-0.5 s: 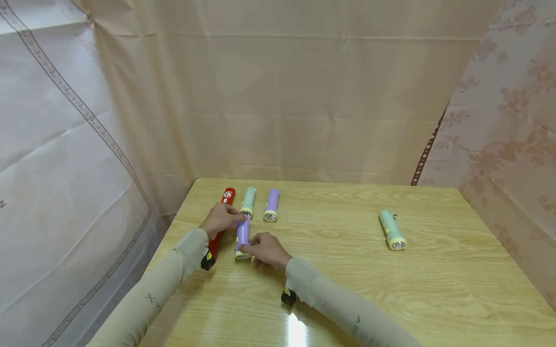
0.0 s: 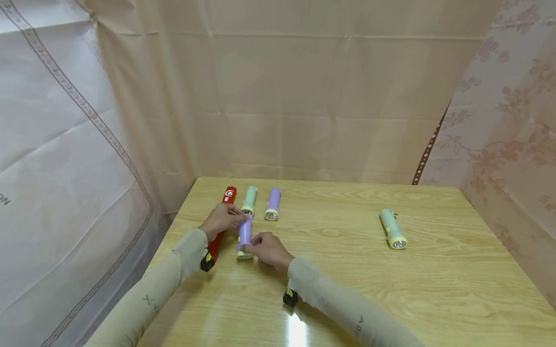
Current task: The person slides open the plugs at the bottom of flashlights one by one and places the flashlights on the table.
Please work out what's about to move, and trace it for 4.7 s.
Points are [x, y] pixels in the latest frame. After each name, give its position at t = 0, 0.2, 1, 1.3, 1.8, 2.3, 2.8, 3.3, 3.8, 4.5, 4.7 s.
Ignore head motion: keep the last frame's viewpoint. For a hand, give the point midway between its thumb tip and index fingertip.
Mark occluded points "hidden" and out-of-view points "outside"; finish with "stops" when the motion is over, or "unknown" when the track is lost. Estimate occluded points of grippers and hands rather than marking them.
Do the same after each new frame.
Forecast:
purple flashlight with yellow rim: [245, 236] [247, 238] [259, 240] [267, 242] [280, 246] [292, 250] [300, 253] [303, 256] [306, 257] stops
left hand: [247, 217] [249, 218] [258, 218] [266, 220] [278, 223] [289, 226] [297, 231] [300, 233] [304, 234] [307, 240] [308, 242]
right hand: [246, 248] [248, 249] [262, 252] [269, 254] [283, 258] [294, 262] [305, 266] [307, 267] [310, 267] stops

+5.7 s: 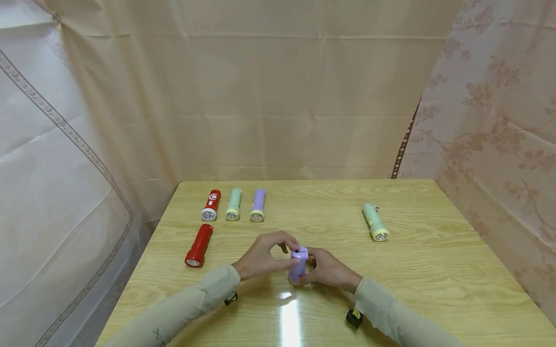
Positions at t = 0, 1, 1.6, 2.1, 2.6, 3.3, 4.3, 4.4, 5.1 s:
left hand: [297, 257] [300, 252] [300, 251] [300, 251] [302, 252] [303, 252] [301, 258] [300, 258] [296, 240]

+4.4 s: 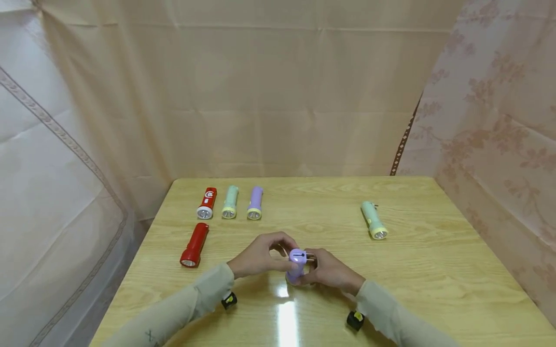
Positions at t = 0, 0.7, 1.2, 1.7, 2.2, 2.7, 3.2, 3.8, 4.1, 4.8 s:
purple flashlight with yellow rim: [296, 265] [293, 258] [290, 255] [290, 255] [289, 255] [295, 250] [313, 237] [331, 229] [338, 228] [350, 225]
left hand: [298, 258] [294, 240] [288, 233] [287, 233] [286, 233] [292, 228] [309, 216] [327, 210] [334, 210] [346, 208]
right hand: [292, 270] [294, 268] [293, 267] [293, 268] [293, 268] [299, 262] [317, 248] [335, 239] [343, 238] [353, 237]

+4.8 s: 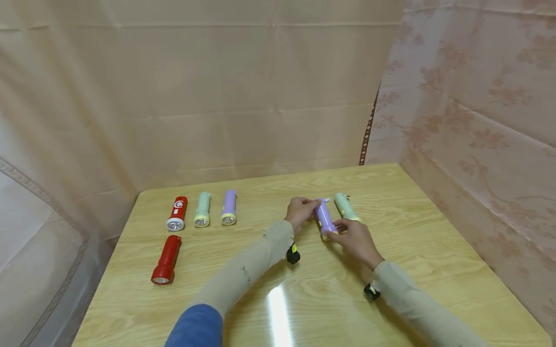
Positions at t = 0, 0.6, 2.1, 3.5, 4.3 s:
left hand: [320, 203] [323, 201] [320, 207] [290, 227] [274, 243]
right hand: [329, 230] [332, 225] [330, 222] [295, 240] [280, 258]

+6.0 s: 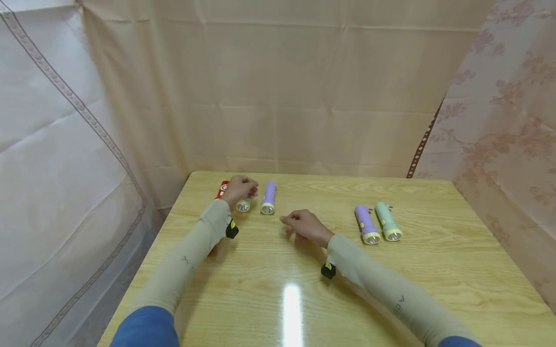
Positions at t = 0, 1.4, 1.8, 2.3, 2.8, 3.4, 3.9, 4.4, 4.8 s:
purple flashlight with yellow rim: [269, 198] [269, 198] [271, 198] [268, 197] [266, 197] [267, 198] [270, 200] [276, 205] [281, 211]
left hand: [258, 184] [267, 185] [270, 188] [270, 185] [269, 184] [268, 185] [269, 186] [276, 190] [280, 194]
right hand: [283, 221] [270, 208] [269, 207] [270, 206] [269, 208] [268, 207] [271, 210] [278, 215] [282, 221]

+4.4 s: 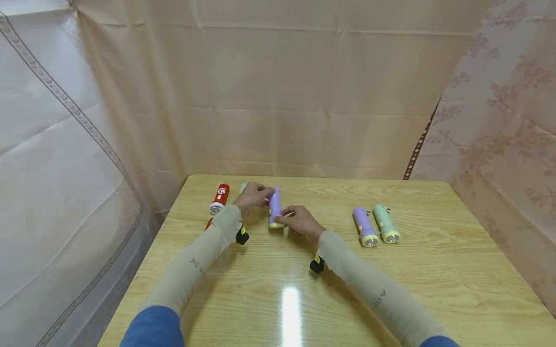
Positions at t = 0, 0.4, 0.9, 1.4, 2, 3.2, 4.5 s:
purple flashlight with yellow rim: [275, 208] [279, 214] [286, 224] [295, 237] [299, 244] [300, 250] [303, 257]
left hand: [275, 192] [278, 197] [284, 206] [294, 217] [299, 224] [301, 234] [303, 243]
right hand: [277, 218] [281, 224] [288, 235] [297, 249] [301, 256] [301, 260] [297, 261]

